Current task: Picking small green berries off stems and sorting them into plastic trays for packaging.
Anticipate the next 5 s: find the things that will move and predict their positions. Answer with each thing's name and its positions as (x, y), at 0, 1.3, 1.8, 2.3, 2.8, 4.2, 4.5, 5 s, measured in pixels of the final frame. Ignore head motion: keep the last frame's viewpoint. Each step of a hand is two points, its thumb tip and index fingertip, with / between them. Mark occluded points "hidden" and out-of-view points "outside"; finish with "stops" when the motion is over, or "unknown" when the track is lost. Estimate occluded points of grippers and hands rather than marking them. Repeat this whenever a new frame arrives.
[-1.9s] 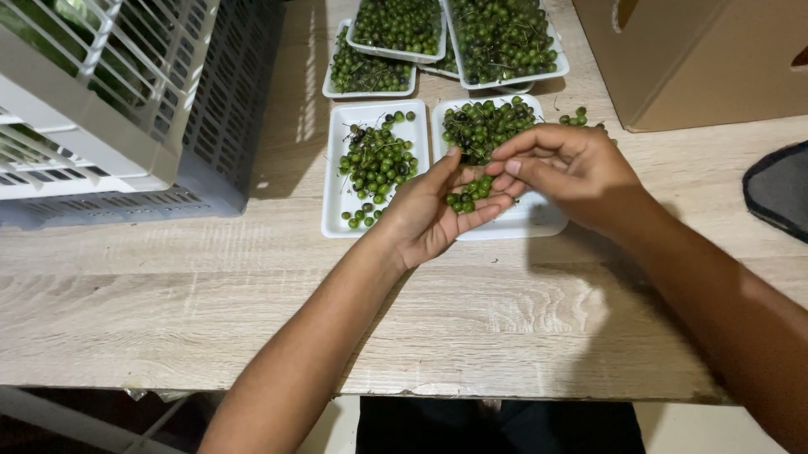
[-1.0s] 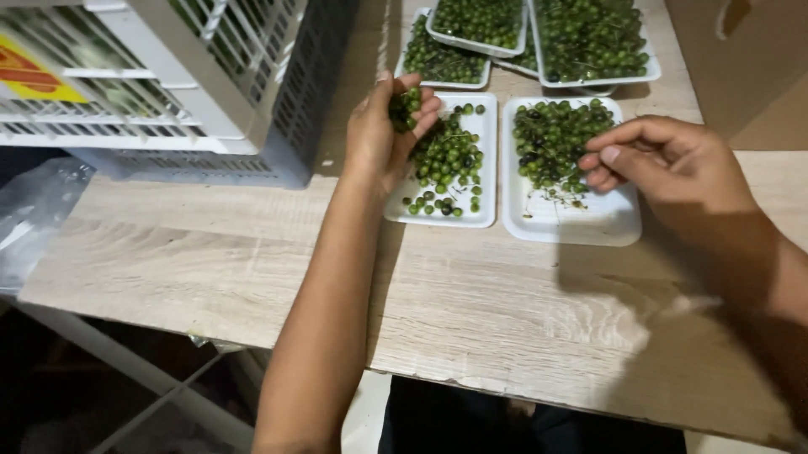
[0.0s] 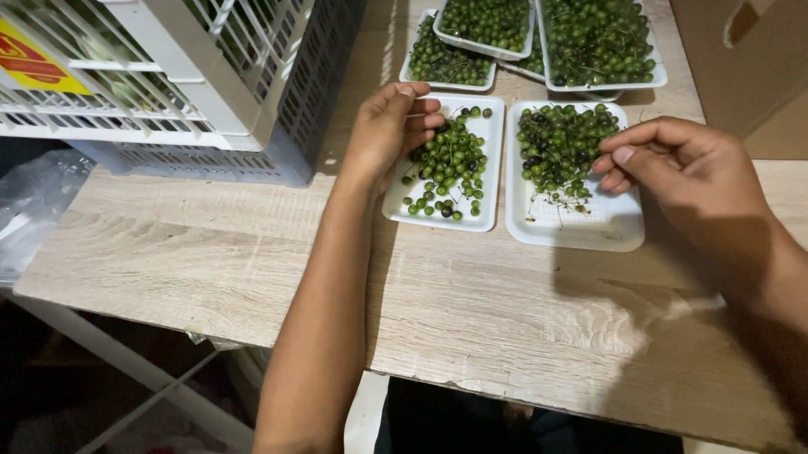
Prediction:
small bunch of green berries: hidden (595, 190) (594, 190) (538, 197) (517, 176) (525, 193) (516, 185) (517, 187)
left hand: (407, 88)/(428, 93) (534, 149)/(546, 153) (536, 151)/(556, 159) (543, 150)/(578, 182) (512, 135)/(544, 147) (527, 139)/(563, 167) (512, 134)/(549, 158) (515, 135)/(552, 159)
right hand: (618, 155)/(597, 153) (601, 197)/(599, 193) (596, 201)/(589, 194) (582, 200)/(564, 170) (602, 187)/(581, 176) (604, 175)/(587, 162) (585, 192)/(579, 192) (579, 204)/(574, 204)

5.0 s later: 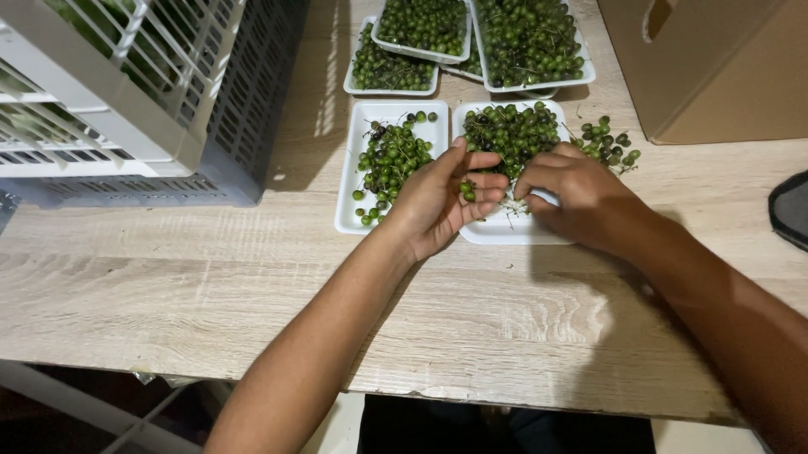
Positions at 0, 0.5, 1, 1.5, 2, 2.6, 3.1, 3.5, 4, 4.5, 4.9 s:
small bunch of green berries: (467, 190) (468, 190) (475, 198) (483, 207) (483, 207) (481, 211) (481, 209) (482, 208) (481, 208) (471, 199) (469, 196)
small green berry: hidden hidden hidden (512, 188) (511, 190) (511, 189) (513, 186) (517, 181) (529, 170) (606, 120) hidden
left hand: (459, 140)/(499, 160) (462, 139)/(500, 159) (477, 148)/(506, 171) (491, 174)/(515, 188) (491, 178)/(515, 187) (499, 182)/(510, 195) (497, 175)/(509, 193) (495, 171)/(513, 193) (495, 173)/(516, 192) (481, 159)/(504, 176) (477, 156)/(500, 170)
right hand: (528, 202)/(524, 202) (525, 209)/(519, 202) (529, 199)/(523, 185) (522, 193)/(518, 182) (527, 192)/(518, 184) (524, 196)/(516, 182) (523, 198)/(511, 184) (525, 187)/(507, 183) (538, 172)/(526, 176) (613, 116)/(607, 123) (571, 163)/(563, 163)

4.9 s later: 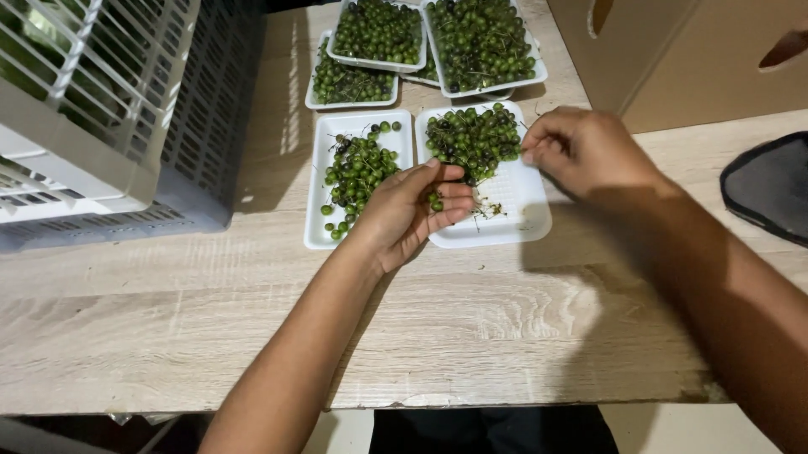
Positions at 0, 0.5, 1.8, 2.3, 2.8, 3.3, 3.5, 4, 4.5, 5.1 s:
small bunch of green berries: (434, 201) (433, 199) (420, 185) (436, 197) (440, 197) (417, 181) (418, 183) (421, 186) (424, 188) (428, 190)
left hand: (438, 161)/(462, 173) (432, 158)/(458, 170) (410, 148)/(439, 154) (426, 153)/(463, 170) (433, 152)/(469, 171) (401, 143)/(440, 155) (404, 144)/(441, 156) (408, 145)/(443, 159) (412, 148)/(445, 160) (422, 152)/(453, 165)
right hand: (530, 160)/(523, 161) (539, 149)/(532, 150) (494, 200)/(477, 198) (488, 197)/(485, 188) (500, 179)/(475, 134) (524, 161)/(492, 136) (521, 156)/(507, 148) (509, 193)/(505, 183) (492, 197)/(483, 189) (497, 182)/(489, 175)

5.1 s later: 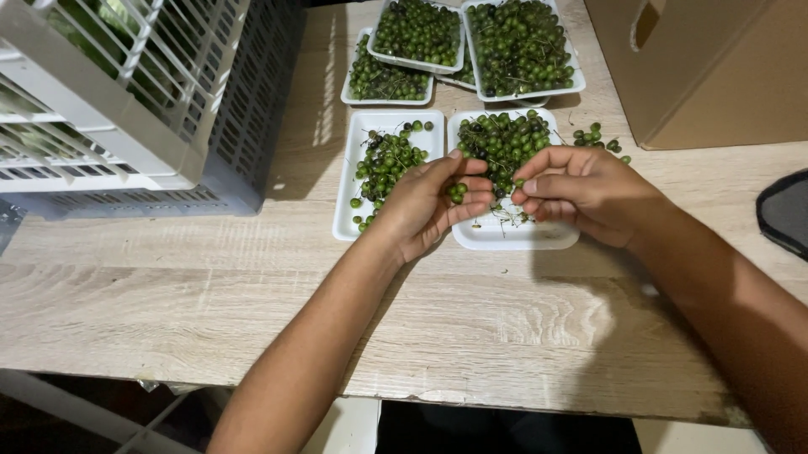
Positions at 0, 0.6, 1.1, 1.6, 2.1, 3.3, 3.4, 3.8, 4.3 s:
small green berry: (519, 183) (580, 128) (594, 131) hidden hidden hidden hidden hidden hidden
small dark green berry: hidden hidden hidden hidden hidden (520, 202) (523, 200) (597, 127) hidden
right hand: (527, 188)/(519, 181) (588, 137)/(582, 129) (604, 147)/(591, 149) (523, 211)/(521, 200) (516, 200)/(507, 205) (524, 212)/(513, 209) (528, 213)/(519, 211) (606, 126)/(599, 120) (610, 128)/(607, 119)

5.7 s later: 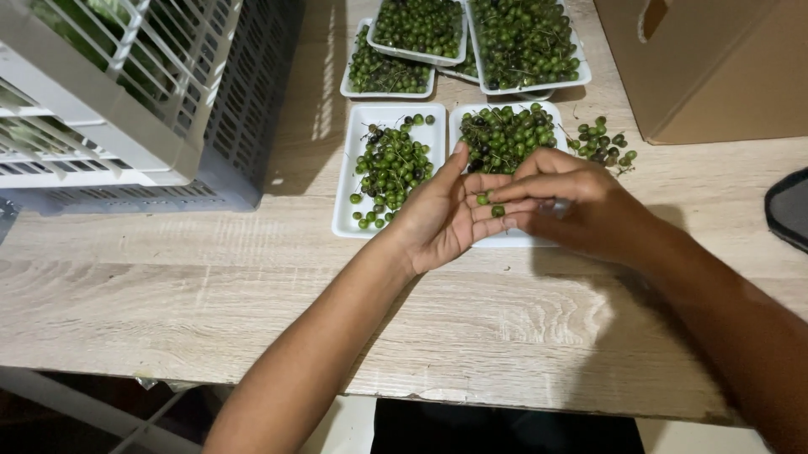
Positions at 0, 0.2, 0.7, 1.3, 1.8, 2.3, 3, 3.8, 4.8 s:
small bunch of green berries: (490, 204) (490, 205) (477, 196) (460, 181) (458, 182) (460, 184) (484, 211) (474, 194) (474, 191)
sprig of green and dark berries: hidden hidden hidden (517, 200) (517, 200) (528, 181) (511, 194) (479, 185) (478, 183)
left hand: (459, 142)/(518, 181) (462, 145)/(516, 185) (464, 152)/(501, 175) (448, 142)/(484, 159) (447, 144)/(482, 159) (447, 145)/(484, 161) (487, 163)/(516, 189) (473, 166)/(498, 172) (463, 138)/(501, 166)
right hand: (518, 219)/(501, 202) (509, 223)/(496, 207) (557, 157)/(537, 136) (568, 161)/(549, 161) (546, 200)/(516, 186) (541, 186)/(539, 182) (526, 183)/(518, 185) (524, 192)/(504, 181) (526, 197)/(526, 183)

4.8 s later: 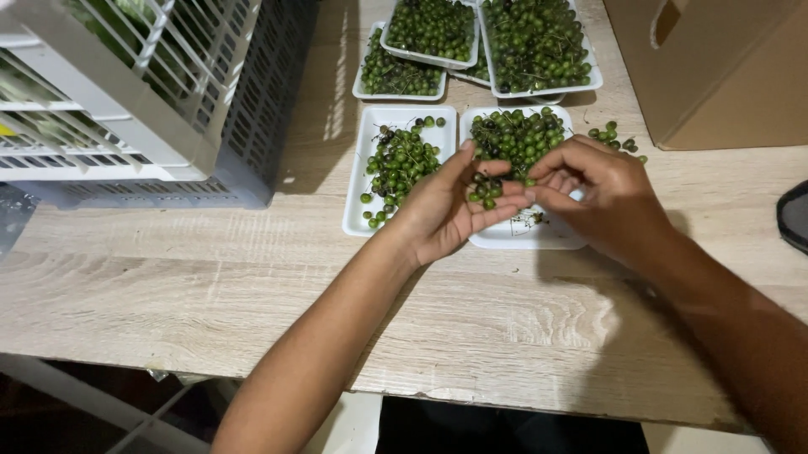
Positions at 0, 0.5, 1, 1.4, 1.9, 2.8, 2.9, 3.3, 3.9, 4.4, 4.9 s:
small bunch of green berries: (484, 193) (486, 193) (476, 186) (476, 187) (477, 187) (479, 189) (480, 189) (498, 200) (501, 201) (472, 173) (378, 135)
small green berry: hidden (559, 195) (559, 195) (559, 195) (553, 191) (558, 195) (558, 194) (542, 186) (518, 191) hidden hidden
left hand: (474, 140)/(511, 168) (475, 145)/(510, 169) (464, 141)/(499, 159) (463, 142)/(497, 160) (465, 142)/(500, 161) (468, 145)/(502, 165) (468, 144)/(502, 165) (478, 145)/(518, 176) (479, 151)/(525, 176) (446, 123)/(491, 148) (352, 99)/(383, 105)
right hand: (535, 200)/(535, 186) (554, 178)/(541, 158) (555, 203)/(558, 206) (549, 207)/(536, 188) (549, 204)/(539, 195) (558, 212)/(550, 204) (556, 212)/(553, 209) (536, 197)/(539, 191) (529, 202)/(513, 163) (553, 177)/(538, 155) (563, 167)/(541, 150)

